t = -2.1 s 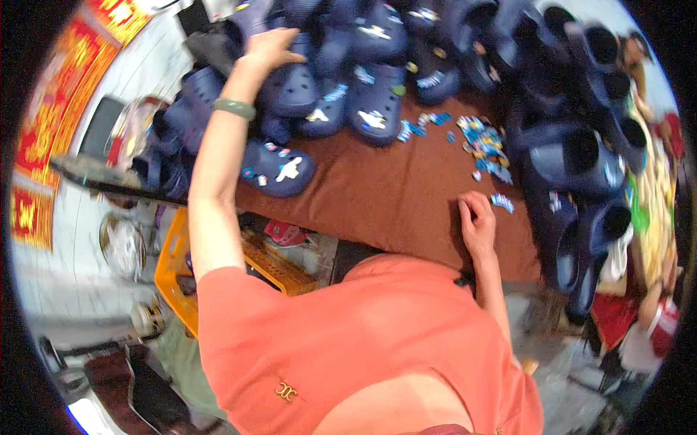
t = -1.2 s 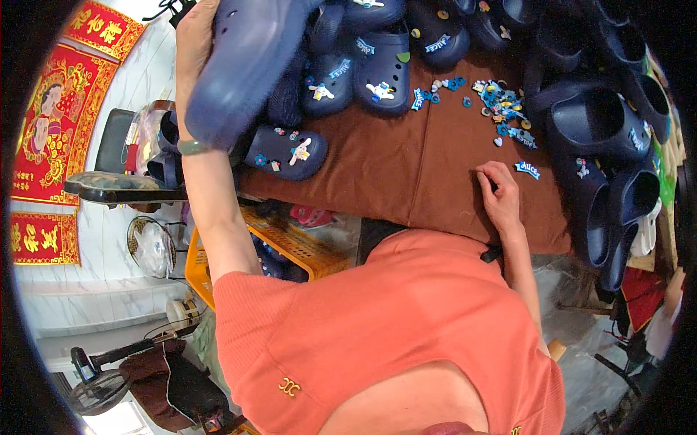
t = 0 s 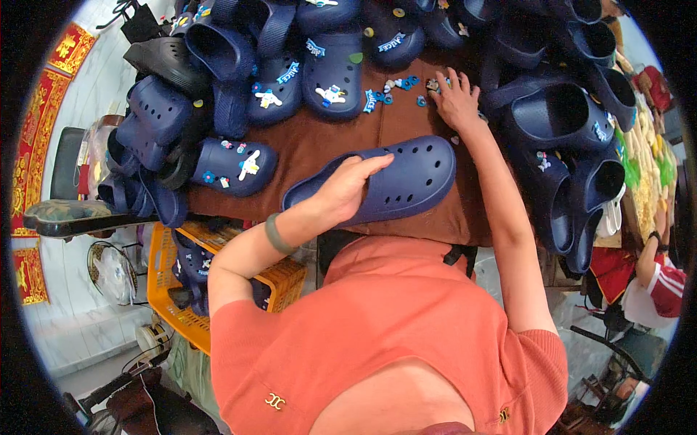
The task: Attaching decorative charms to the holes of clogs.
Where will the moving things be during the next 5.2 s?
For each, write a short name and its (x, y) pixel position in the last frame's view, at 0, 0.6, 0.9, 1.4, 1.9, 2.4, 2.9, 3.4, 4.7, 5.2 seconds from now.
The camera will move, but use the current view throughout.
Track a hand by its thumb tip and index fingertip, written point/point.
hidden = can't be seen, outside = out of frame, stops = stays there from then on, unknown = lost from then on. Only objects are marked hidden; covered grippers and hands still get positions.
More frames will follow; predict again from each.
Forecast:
blue Alice banner charm: hidden hidden hidden hidden hidden hidden (487, 136) (465, 132) (427, 161) (426, 159)
left hand: (387, 156)/(399, 161) (390, 143)/(413, 162) (388, 141)/(415, 163) (389, 144)/(419, 162) (390, 145)/(419, 164) (385, 152)/(411, 168) (366, 149)/(391, 161) (369, 153)/(393, 163) stops
right hand: (436, 92)/(439, 72) (436, 127)/(430, 111) (437, 123)/(436, 109) (452, 129)/(453, 119) (481, 136)/(478, 128) (466, 171)/(453, 149) (479, 149)/(480, 137) (473, 136)/(471, 121) (431, 168)/(440, 156) (430, 163)/(434, 151)

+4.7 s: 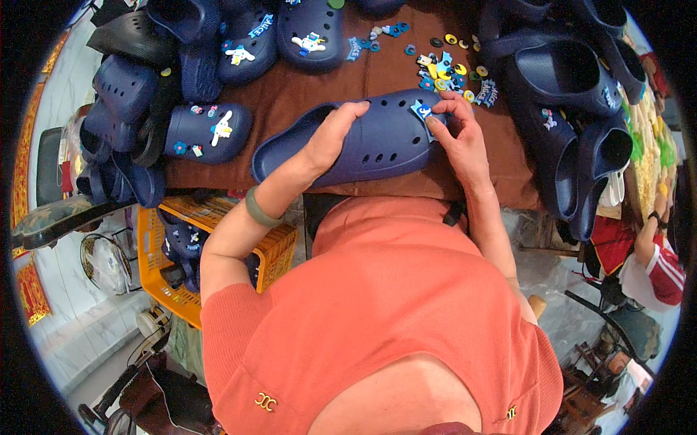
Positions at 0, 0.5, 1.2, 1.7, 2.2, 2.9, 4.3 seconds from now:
navy blue clog: (354, 140) (354, 139) (352, 140) (352, 137) (355, 144) (348, 120) (351, 127)
blue Alice banner charm: (423, 113) (421, 111) (421, 108) (421, 108) (430, 126) (408, 88) (419, 102)
left hand: (361, 102)/(383, 116) (359, 103)/(378, 113) (359, 108)/(374, 107) (357, 109)/(378, 113) (367, 136)/(393, 128) (337, 84)/(366, 95) (369, 132)/(379, 133)
right hand: (427, 121)/(437, 108) (425, 115)/(430, 102) (431, 139)/(428, 112) (432, 134)/(428, 108) (431, 126)/(441, 91) (501, 111)/(500, 105) (461, 122)/(466, 108)

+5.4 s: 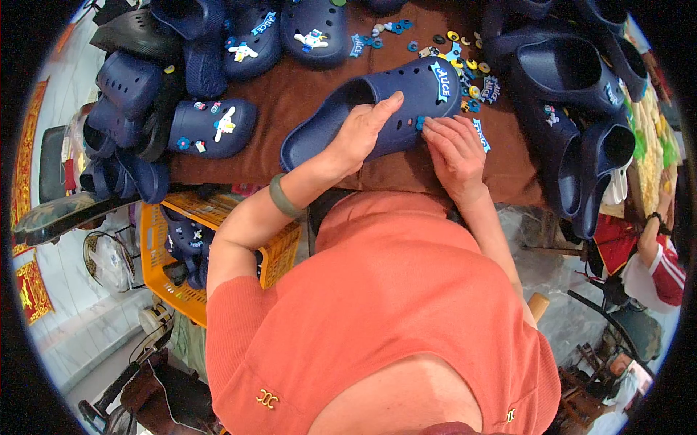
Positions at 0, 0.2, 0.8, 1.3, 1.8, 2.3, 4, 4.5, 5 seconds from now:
navy blue clog: (372, 112) (373, 110) (371, 107) (370, 104) (374, 105) (373, 105) (373, 107) (372, 131) (378, 134)
blue Alice banner charm: (441, 82) (439, 77) (437, 77) (431, 69) (433, 69) (434, 68) (433, 74) (448, 121) (457, 127)
blue flower charm: (420, 123) (420, 118) (418, 115) (417, 110) (419, 110) (421, 110) (418, 113) (409, 154) (418, 160)
pink and white charm: hidden hidden hidden hidden hidden (454, 112) (403, 125) (399, 140) (394, 160)
left hand: (396, 101)/(413, 109) (395, 99)/(412, 107) (409, 107)/(419, 103) (408, 111)/(414, 104) (393, 87)/(405, 94) (394, 81)/(410, 95) (399, 114)/(398, 110) (392, 145)/(393, 132) (395, 122)/(410, 120)
right hand: (431, 136)/(429, 127) (431, 144)/(424, 125) (418, 146)/(420, 136) (419, 142)/(419, 127) (461, 111)/(466, 111) (462, 119)/(464, 104) (418, 144)/(408, 125) (472, 115)/(476, 101) (484, 111)/(482, 100)

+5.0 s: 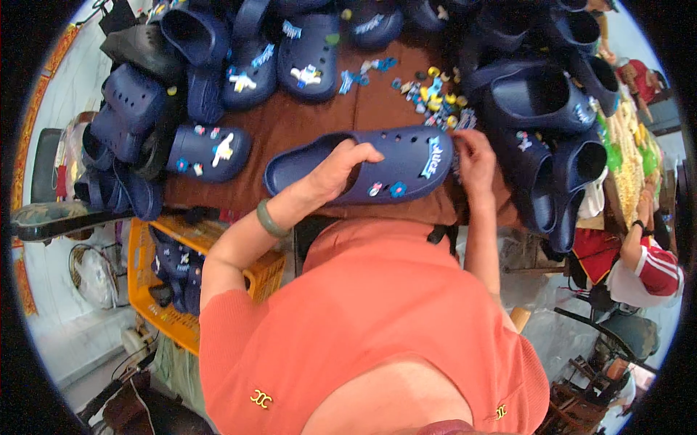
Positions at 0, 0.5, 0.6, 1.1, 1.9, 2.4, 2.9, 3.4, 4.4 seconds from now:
navy blue clog: (362, 166) (355, 172) (356, 172) (355, 166) (353, 164) (354, 166) (361, 174) (357, 180) (356, 178)
blue Alice banner charm: (432, 158) (432, 170) (429, 176) (428, 170) (425, 162) (426, 159) (437, 181) (434, 198) (433, 193)
blue flower charm: (397, 189) (397, 199) (398, 198) (396, 185) (398, 183) (398, 184) (399, 206) (397, 216) (398, 213)
small blue charm: (451, 133) (446, 140) (427, 146) (409, 133) (420, 130) (409, 134) (420, 162) (423, 182) (418, 172)
left hand: (377, 155)/(390, 153) (378, 177)/(398, 155) (378, 175)/(398, 155) (378, 160)/(391, 158) (380, 158)/(387, 158) (381, 158)/(384, 162) (377, 206)/(397, 166) (385, 227)/(405, 167) (381, 225)/(405, 162)
right hand: (458, 142)/(457, 132) (446, 148)/(448, 134) (435, 155)/(435, 141) (428, 162)/(418, 133) (427, 142)/(424, 128) (417, 138)/(419, 129) (429, 172)/(422, 138) (428, 188)/(430, 159) (424, 175)/(427, 142)

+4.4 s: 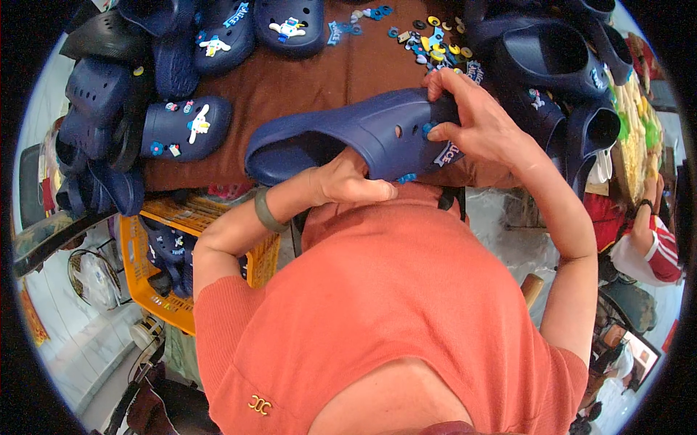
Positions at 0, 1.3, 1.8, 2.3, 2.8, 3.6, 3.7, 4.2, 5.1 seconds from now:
navy blue clog: (355, 139) (353, 142) (352, 126) (355, 123) (354, 123) stops
blue Alice banner charm: (448, 154) (442, 163) (436, 125) (439, 109) (438, 108) (435, 122) stops
blue flower charm: (407, 177) (407, 184) (406, 148) stops
small blue charm: (427, 129) (423, 141) (421, 101) hidden hidden hidden hidden hidden hidden
round yellow charm: hidden hidden hidden hidden (451, 44) (421, 92) (421, 90) (419, 88) (415, 92)
left hand: (388, 193)/(413, 119) (388, 200)/(414, 128) (384, 117)/(402, 104) (381, 111)/(389, 111) (380, 111)/(387, 111) (382, 111)/(391, 111) stops
right hand: (434, 132)/(437, 95) (427, 138)/(425, 94) (425, 104)/(424, 87) (464, 63)/(459, 53) (466, 56)/(456, 45) (431, 98)/(431, 85) (431, 99)/(427, 87) (436, 113)/(419, 89) (417, 97)/(425, 85)

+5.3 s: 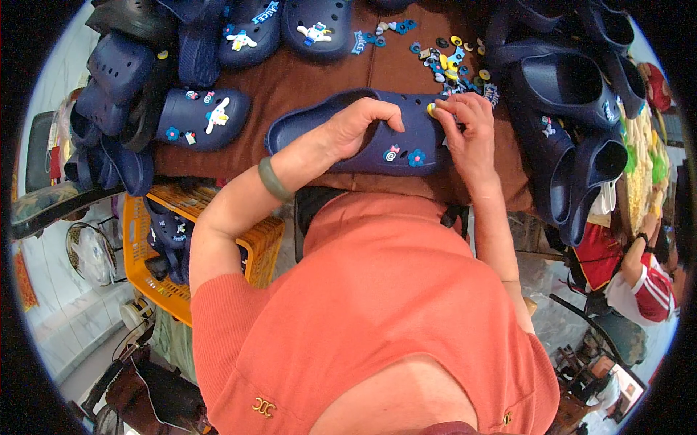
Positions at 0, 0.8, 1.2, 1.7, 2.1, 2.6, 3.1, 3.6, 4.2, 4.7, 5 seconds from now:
blue Alice banner charm: (448, 139) (455, 132) (454, 130) (454, 131) (460, 138) (450, 150) (451, 157) (452, 164) hidden hidden hidden
blue flower charm: (416, 158) (417, 161) (417, 160) (417, 161) (417, 170) (417, 164) (417, 162) (418, 175) (418, 177) (412, 172) (414, 170)
pink and white charm: (391, 153) (391, 156) (392, 155) (392, 156) (392, 167) (394, 159) (393, 157) (395, 166) (396, 169) (396, 162) hidden
round yellow charm: (431, 109) (437, 113) (435, 112) (436, 113) (441, 120) (436, 117) hidden hidden hidden hidden hidden
small teal charm: hidden hidden hidden hidden (438, 80) (414, 99) (411, 97) (410, 104) (410, 114) (413, 112) (415, 109)
left hand: (397, 125)/(410, 122) (394, 128)/(401, 128) (391, 129)/(400, 127) (392, 130)/(398, 130) (394, 148)/(409, 135) (399, 131)/(404, 135) (400, 125)/(402, 134) (403, 134)/(399, 142) (405, 133)/(403, 140) (408, 124)/(405, 133) (408, 156)/(399, 149)
right hand: (435, 115)/(441, 104) (458, 63)/(459, 58) (462, 69)/(462, 61) (439, 74)/(438, 63) (441, 72)/(446, 73) (428, 97)/(426, 92) (420, 107)/(420, 96) (419, 112)/(417, 100) (420, 125)/(417, 114) (419, 125)/(421, 105) (420, 124)/(422, 102)

